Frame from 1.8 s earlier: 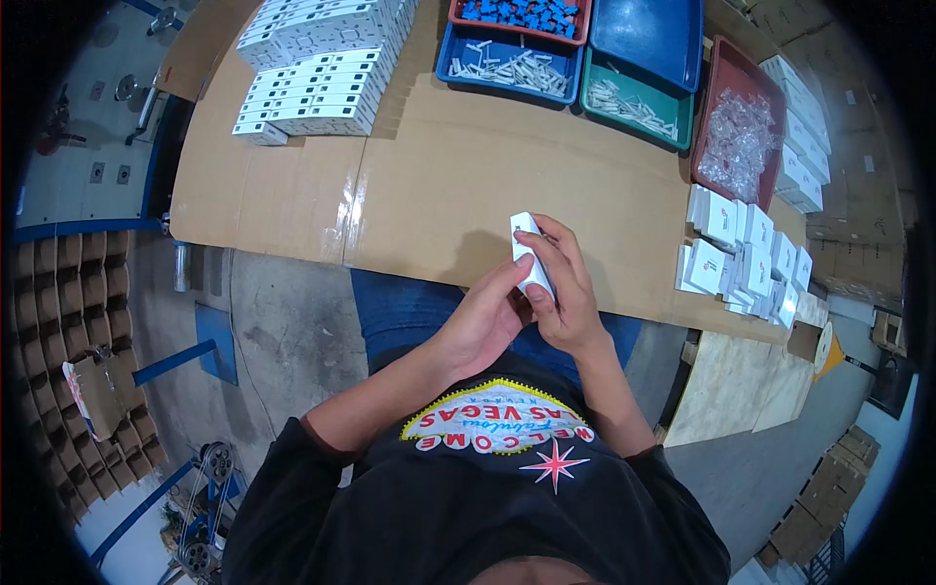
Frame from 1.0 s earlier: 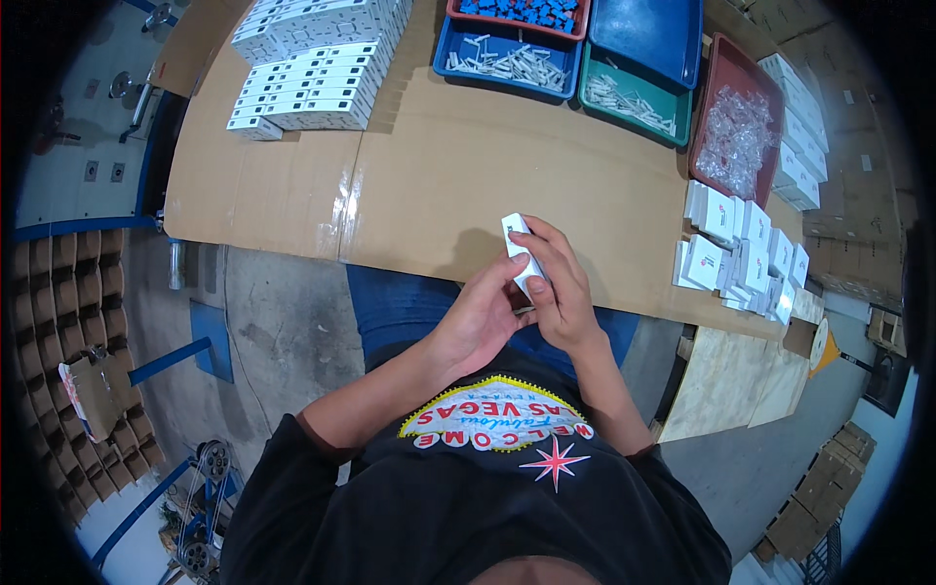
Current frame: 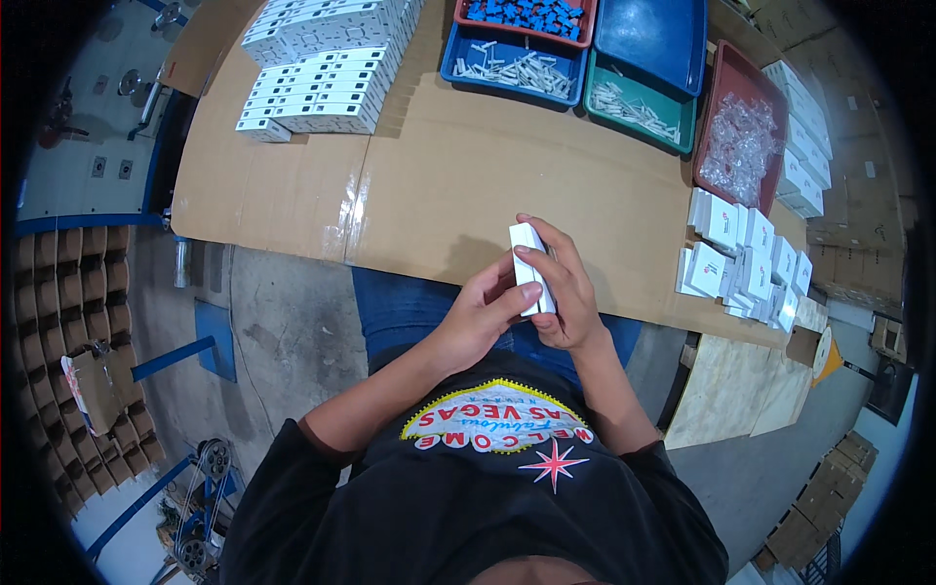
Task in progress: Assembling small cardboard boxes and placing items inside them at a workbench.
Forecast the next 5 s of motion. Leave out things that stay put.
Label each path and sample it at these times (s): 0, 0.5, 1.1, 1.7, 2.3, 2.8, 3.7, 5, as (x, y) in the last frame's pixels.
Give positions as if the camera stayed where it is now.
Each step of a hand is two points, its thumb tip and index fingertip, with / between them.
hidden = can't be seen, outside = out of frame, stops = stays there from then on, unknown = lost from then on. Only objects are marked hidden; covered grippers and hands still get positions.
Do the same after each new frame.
white plastic switch base: (526, 269) (528, 273) (529, 262) (515, 265) (506, 257) (521, 254) (521, 269) (497, 202)
white square cover plate: (543, 272) (551, 272) (549, 257) (545, 266) (530, 261) (542, 266) (579, 252) (582, 209)
left hand: (529, 285)/(539, 256) (538, 287)/(544, 256) (541, 308)/(517, 213) (545, 315)/(478, 214) (528, 294)/(478, 210) (513, 249)/(544, 254) (503, 253)/(540, 254) (507, 239)/(476, 171)
right hand: (532, 319)/(516, 245) (556, 323)/(531, 254) (560, 285)/(549, 209) (561, 293)/(517, 228) (558, 268)/(513, 218) (511, 305)/(528, 224) (618, 247)/(569, 214) (571, 229)/(583, 195)

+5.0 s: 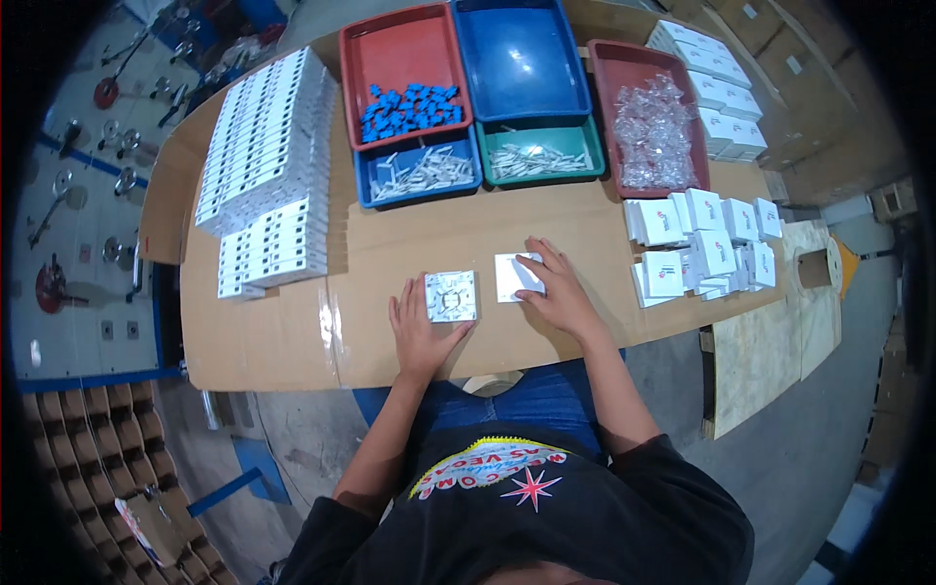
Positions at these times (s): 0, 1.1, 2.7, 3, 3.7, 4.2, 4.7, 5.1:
small clear plastic bag: hidden hidden (529, 283) (506, 306) (492, 322) (484, 323) stops
left hand: (470, 325)/(421, 277) (455, 330)/(416, 285) (476, 302)/(482, 311) (502, 313)/(502, 320) (481, 320)/(472, 326) (484, 323)/(499, 320) (488, 330)/(501, 330) (481, 328)/(494, 331)
right hand: (521, 295)/(521, 259) (670, 154)/(672, 154) (541, 279)/(546, 277) (508, 315)/(514, 306) (507, 328)/(500, 323) (494, 335)/(489, 324) (499, 339)/(489, 330) (493, 333)/(482, 320)

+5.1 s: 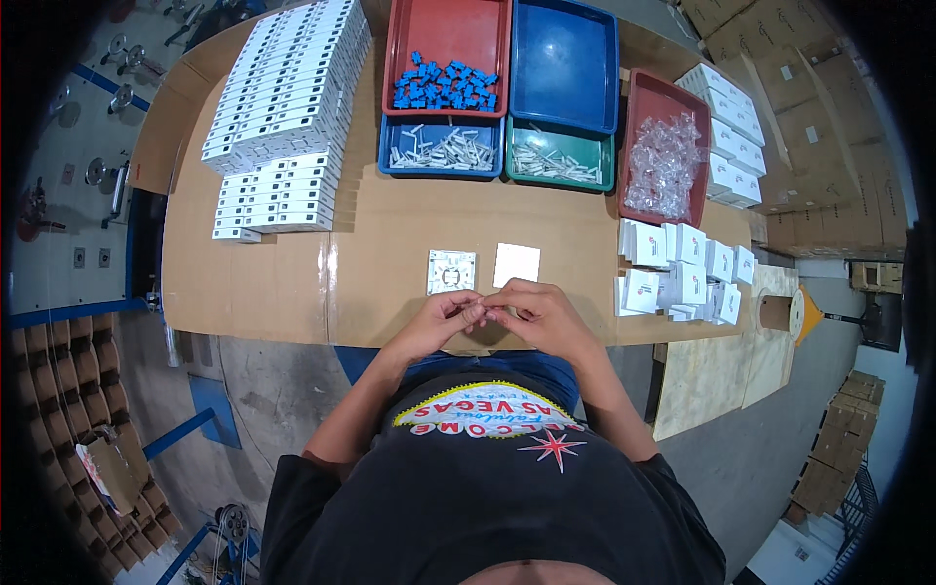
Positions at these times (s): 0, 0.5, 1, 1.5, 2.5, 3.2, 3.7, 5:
small clear plastic bag: (481, 307) (469, 300) (444, 300) (441, 274) (471, 287) (417, 254) stops
small white screw: hidden hidden hidden (550, 159) (477, 279) hidden hidden hidden
left hand: (480, 309)/(489, 313) (469, 304)/(476, 296) (448, 304)/(452, 294) (453, 285)/(436, 258) (480, 297)/(475, 264) (427, 256)/(414, 239) (431, 255)/(413, 237) (435, 254)/(418, 234)
right hand: (494, 317)/(486, 303) (514, 247)/(508, 235) (536, 146)/(531, 139) (555, 166)/(554, 160) (476, 297)/(468, 287) (482, 184)/(483, 180) (466, 158)/(469, 157) (440, 238)/(438, 235)

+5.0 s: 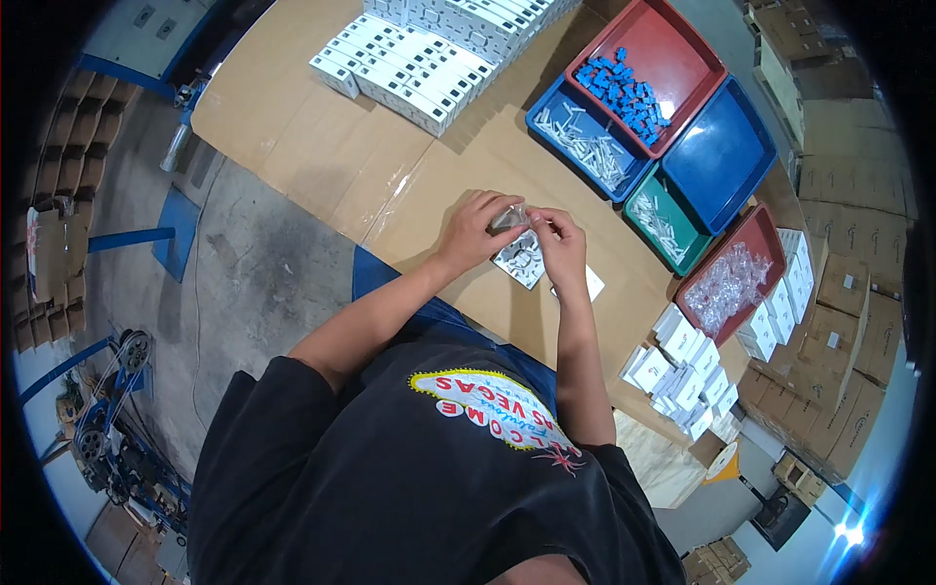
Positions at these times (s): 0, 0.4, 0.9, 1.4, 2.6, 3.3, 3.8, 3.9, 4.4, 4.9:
small clear plastic bag: (509, 219) (506, 221) (507, 220) (503, 221) (493, 218) (490, 218) (493, 217) (491, 216) (496, 217) (503, 216)
left hand: (520, 228)/(518, 200) (518, 230)/(519, 199) (517, 232)/(515, 196) (504, 227)/(505, 199) (504, 226)/(497, 203) (500, 223)/(497, 200) (503, 223)/(498, 199) (506, 223)/(498, 200) (509, 223)/(501, 197) (517, 226)/(510, 198)
right hand: (532, 216)/(529, 211) (522, 224)/(520, 220) (519, 225)/(517, 222) (511, 228)/(513, 216) (640, 230)/(642, 226) (627, 218)/(633, 226) (630, 220)/(636, 226) (630, 219)/(636, 224) (633, 216)/(638, 221) (657, 227)/(660, 225)

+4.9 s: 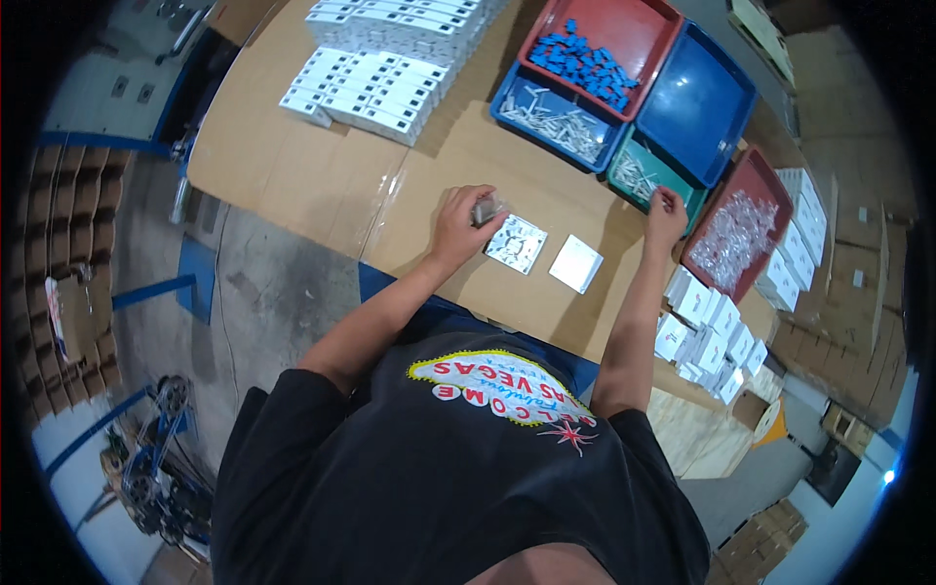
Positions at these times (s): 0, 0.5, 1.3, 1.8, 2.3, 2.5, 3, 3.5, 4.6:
small white screw: (651, 186) (511, 206) hidden hidden hidden hidden hidden hidden hidden
small white plastic peg: hidden hidden hidden hidden (576, 160) (523, 198) hidden hidden hidden
left hand: (503, 216)/(490, 191) (503, 218)/(492, 194) (502, 218)/(489, 195) (502, 218)/(490, 196) (502, 218)/(489, 196) (504, 217)/(491, 194) (501, 216)/(489, 193) (495, 215)/(483, 191) (518, 229)/(507, 201)
right hand: (649, 190)/(652, 187) (521, 207)/(522, 203) (569, 122)/(570, 118) (561, 128)/(560, 124) (570, 159)/(573, 155) (530, 191)/(529, 189) (550, 179)/(549, 177) (653, 174)/(653, 165) (600, 235)/(601, 224)

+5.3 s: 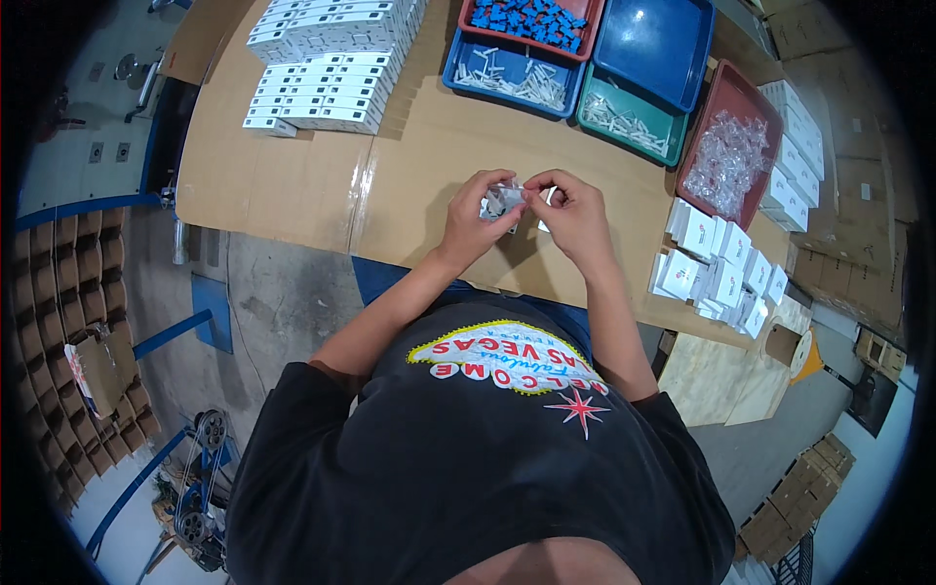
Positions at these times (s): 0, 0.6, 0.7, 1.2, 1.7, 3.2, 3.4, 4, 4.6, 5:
small clear plastic bag: (503, 199) (511, 202) (518, 199) (525, 199) (517, 196) (519, 202) (518, 203) (517, 211) (505, 252) (498, 250)
left hand: (522, 208)/(510, 177) (527, 213)/(522, 180) (526, 209)/(525, 188) (515, 195)/(521, 190) (515, 195)/(520, 184) (514, 196)/(519, 190) (517, 197)/(520, 189) (513, 203)/(516, 201) (497, 247)/(501, 243) (486, 261)/(489, 242)
right hand: (529, 197)/(529, 189) (532, 208)/(531, 204) (537, 205)/(537, 201) (544, 201)/(542, 195) (540, 198)/(538, 192) (536, 199)/(535, 198) (534, 199)/(534, 197) (529, 206)/(528, 205) (515, 252)/(516, 253) (512, 254)/(505, 240)

